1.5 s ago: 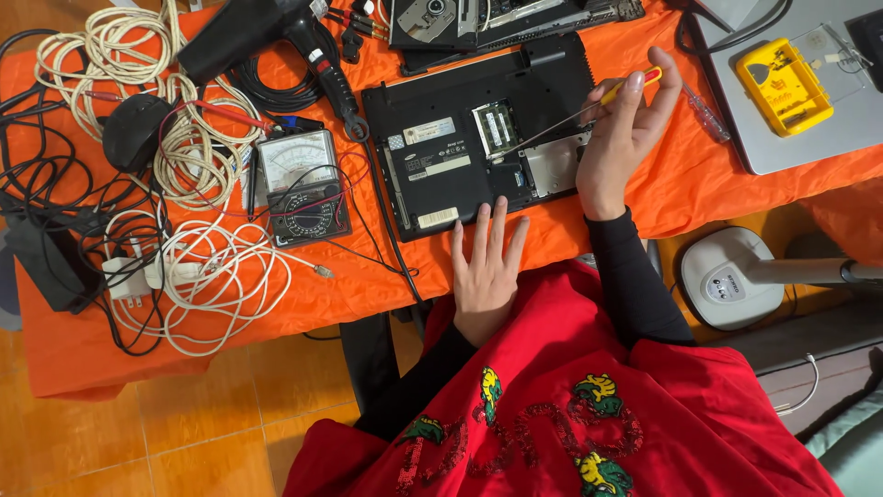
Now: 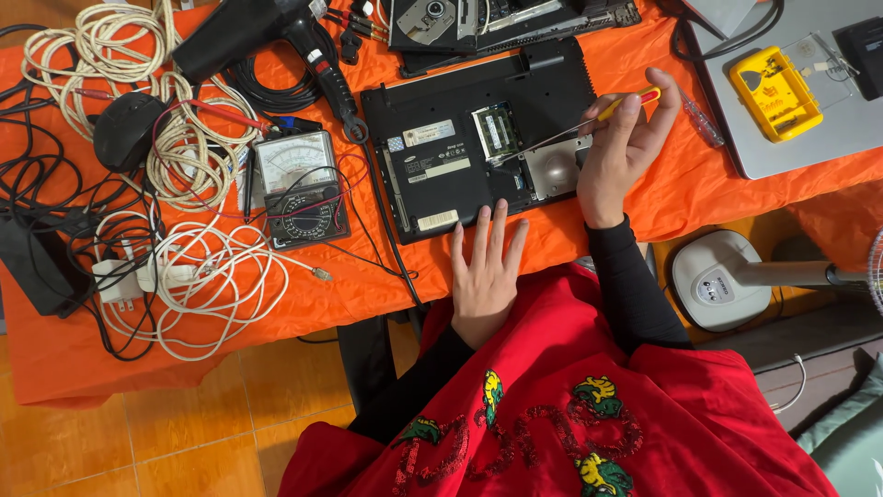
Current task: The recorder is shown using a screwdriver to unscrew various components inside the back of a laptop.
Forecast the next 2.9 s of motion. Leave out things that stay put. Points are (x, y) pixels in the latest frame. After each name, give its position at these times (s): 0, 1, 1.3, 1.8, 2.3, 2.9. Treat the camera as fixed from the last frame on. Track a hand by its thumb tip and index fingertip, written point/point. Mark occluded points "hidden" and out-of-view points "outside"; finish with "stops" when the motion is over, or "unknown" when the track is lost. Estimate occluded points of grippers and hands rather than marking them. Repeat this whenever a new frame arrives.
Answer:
screwdriver with yellow and red handle: (577, 127) (493, 83) (501, 78) (517, 86) (512, 83) (505, 84)
left hand: (499, 253)/(521, 219) (545, 225)/(550, 181) (560, 211)/(563, 157) (543, 212)/(540, 165) (548, 214)/(546, 162) (540, 212)/(532, 162)
right hand: (632, 100)/(646, 78) (485, 77)/(464, 25) (500, 59)/(479, 14) (513, 64)/(514, 28) (511, 60)/(506, 36) (516, 56)/(500, 26)

